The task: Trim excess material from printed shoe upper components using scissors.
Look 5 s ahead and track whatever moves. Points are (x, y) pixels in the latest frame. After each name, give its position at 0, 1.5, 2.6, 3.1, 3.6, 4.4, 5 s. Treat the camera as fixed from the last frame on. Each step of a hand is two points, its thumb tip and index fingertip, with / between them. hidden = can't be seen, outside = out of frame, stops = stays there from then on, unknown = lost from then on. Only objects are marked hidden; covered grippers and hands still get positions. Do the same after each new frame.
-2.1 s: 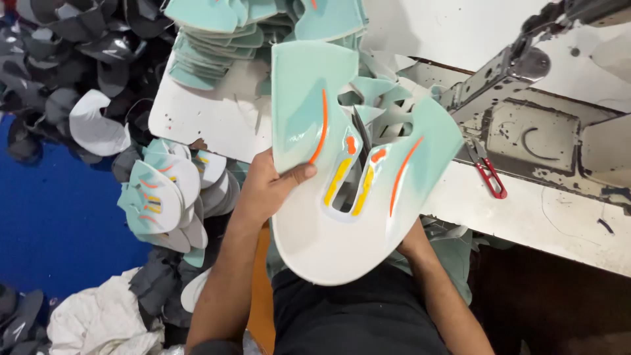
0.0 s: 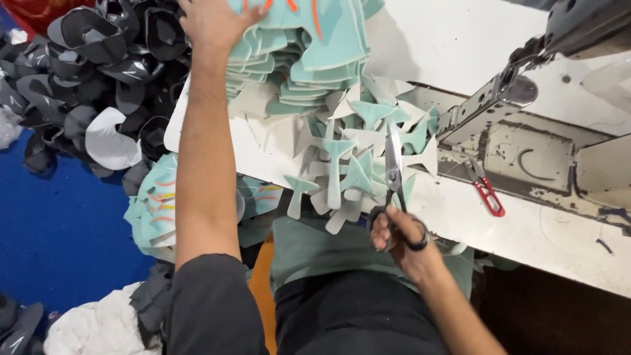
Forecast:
large black-handled scissors: (395, 192) (379, 189) (388, 216) (384, 212) (384, 218) (388, 215) (381, 171)
mint and white shoe upper: (281, 15) (345, 129) (373, 151) (372, 158) (385, 175) (387, 182) (388, 184)
left hand: (258, 9)/outside (342, 183)/(336, 162) (336, 186)/(338, 168) (335, 157)/(328, 135) (344, 168)/(340, 145) (349, 167)/(345, 143) (338, 174)/(335, 152)
right hand: (391, 209)/(386, 227) (362, 244)/(358, 228) (386, 245)/(388, 250) (375, 240)/(381, 247) (371, 246)/(362, 239) (374, 243)/(372, 237) (362, 236)/(357, 227)

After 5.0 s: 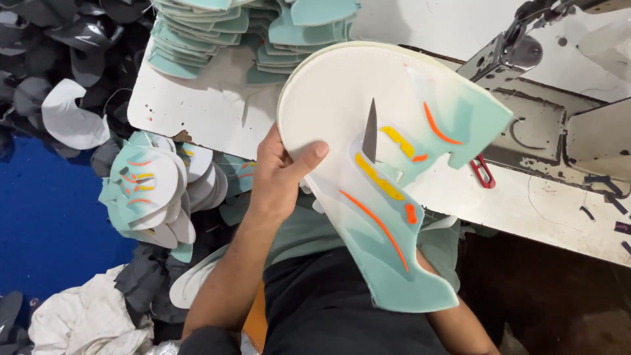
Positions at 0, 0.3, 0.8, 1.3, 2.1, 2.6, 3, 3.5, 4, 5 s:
large black-handled scissors: (370, 143) (373, 140) (368, 148) (365, 155) (364, 142) (371, 158) (375, 158) (369, 150) (366, 154) (365, 167)
mint and white shoe upper: (380, 158) (389, 153) (385, 153) (388, 151) (366, 130) (373, 149) (376, 151) (373, 151) (369, 163) (345, 203)
left hand: (325, 149)/(321, 124) (333, 169)/(327, 136) (328, 171)/(319, 136) (328, 168)/(319, 134) (325, 144)/(319, 124) (337, 162)/(336, 146) (338, 164)/(338, 149) (337, 168)/(336, 151) (325, 162)/(324, 146) (317, 172)/(318, 161)
right hand: (351, 212)/(346, 203) (347, 211)/(344, 211) (346, 219)/(343, 219) (346, 220)/(343, 224) (358, 224)/(356, 233) (367, 219)/(366, 222) (389, 224)/(385, 222) (397, 224)/(394, 218) (395, 218)/(393, 206) (386, 215)/(389, 197)

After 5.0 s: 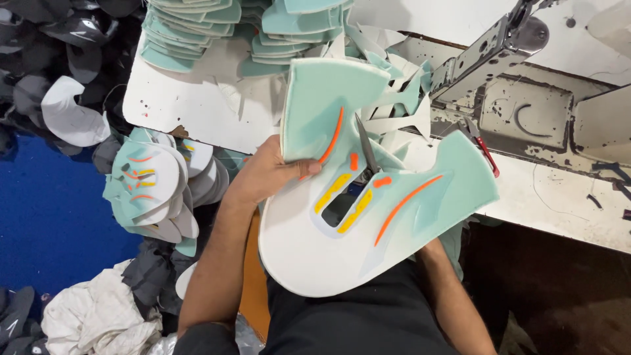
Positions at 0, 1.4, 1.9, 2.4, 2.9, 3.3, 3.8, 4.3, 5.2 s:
large black-handled scissors: (370, 160) (371, 174) (382, 168) (385, 222) (378, 157) (387, 158) (393, 176) (391, 188) (387, 189)
mint and white shoe upper: (347, 197) (150, 157) stops
mint and white shoe upper: hidden outside outside (325, 77) (338, 93) (348, 103) (362, 117) stops
left hand: (320, 165)/(321, 154) outside (261, 41)/(215, 5) (310, 135)/(299, 101) (325, 147)/(320, 120) (333, 154)/(329, 124) (339, 155)/(340, 142) (326, 142)/(326, 125) (324, 139)/(318, 110)
right hand: (391, 208)/(394, 190) (365, 202)/(371, 215) (370, 195)/(371, 207) (369, 227)/(354, 202) (362, 218)/(362, 202) (368, 223)/(374, 203) (373, 203)/(366, 187) (387, 221)/(387, 221) (378, 215)/(385, 223)

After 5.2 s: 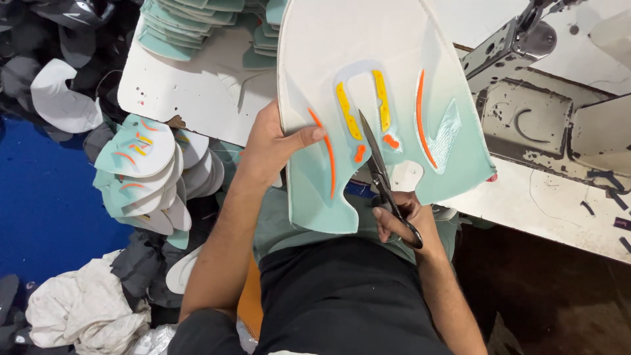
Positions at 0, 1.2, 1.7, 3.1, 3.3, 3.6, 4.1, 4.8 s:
large black-handled scissors: (385, 185) (377, 182) (379, 183) (390, 126) (391, 138) (379, 144) (381, 123) (385, 128)
mint and white shoe upper: (365, 110) (378, 136) (375, 138) (396, 148) (394, 162) (383, 162) (392, 142) (398, 144)
left hand: (324, 131)/(319, 102) (339, 137)/(326, 112) (341, 115)/(330, 85) (339, 132)/(340, 111) (339, 138)/(336, 112) (330, 137)/(324, 108) (335, 146)/(329, 111) (330, 153)/(328, 128)
right hand: (375, 211)/(382, 219) (365, 210)/(364, 216) (365, 210)/(362, 211) (379, 216)/(370, 193) (383, 218)/(372, 196) (376, 222)/(366, 195) (358, 211)/(355, 187) (355, 202)/(354, 193)

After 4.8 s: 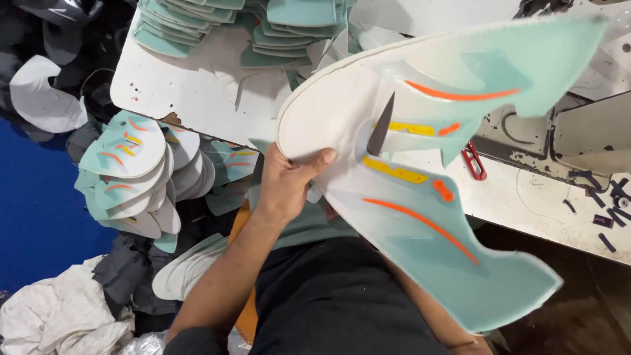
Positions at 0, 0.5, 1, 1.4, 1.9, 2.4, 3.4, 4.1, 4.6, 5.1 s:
large black-handled scissors: (380, 133) (368, 133) (363, 148) (362, 145) (362, 128) (367, 131) (370, 143) (375, 158) (370, 151) (373, 156)
mint and white shoe upper: (399, 150) (392, 146) (391, 157) (390, 144) (371, 113) (373, 121) (378, 152) (372, 185) (357, 188) (353, 198)
left hand: (333, 158)/(329, 132) (328, 165)/(324, 142) (319, 154)/(311, 126) (321, 150)/(317, 120) (328, 144)/(325, 120) (335, 152)/(332, 134) (337, 155)/(335, 134) (334, 167)/(336, 152) (324, 164)/(327, 144) (328, 175)/(334, 149)
right hand: (350, 206)/(348, 196) (348, 206)/(345, 206) (350, 212)/(341, 210) (355, 217)/(356, 202) (358, 215)/(362, 193) (357, 212)/(363, 188) (372, 206)/(377, 187) (365, 206)/(372, 182) (404, 198)/(394, 187) (398, 181)/(393, 170)

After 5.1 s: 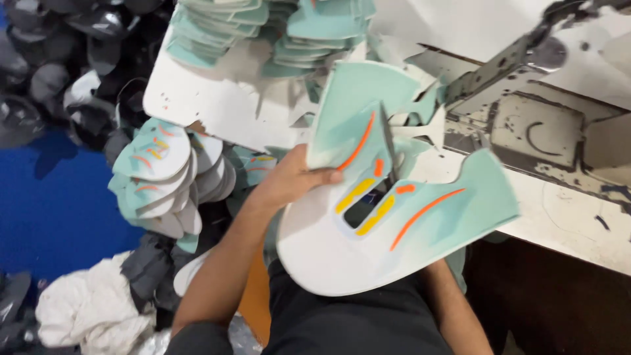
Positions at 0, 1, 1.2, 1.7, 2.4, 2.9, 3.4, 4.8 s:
large black-handled scissors: (390, 163) (394, 168) (401, 161) (414, 96) (540, 173) (542, 168) stops
mint and white shoe upper: (367, 202) (141, 160) stops
tall stack of mint shoe uppers: (268, 32) (268, 32) (268, 32) (268, 32) (268, 32) (268, 32) outside outside
left hand: (342, 177)/(350, 152) (116, 147)/(90, 154) (67, 5)/outside outside outside (174, 1)/(178, 2) (172, 2)/(188, 1) outside
right hand: (415, 189)/(410, 178) (381, 190)/(378, 208) (387, 185)/(383, 200) (430, 94)/(402, 109) (530, 193)/(541, 195) (462, 42)/(448, 33) outside outside

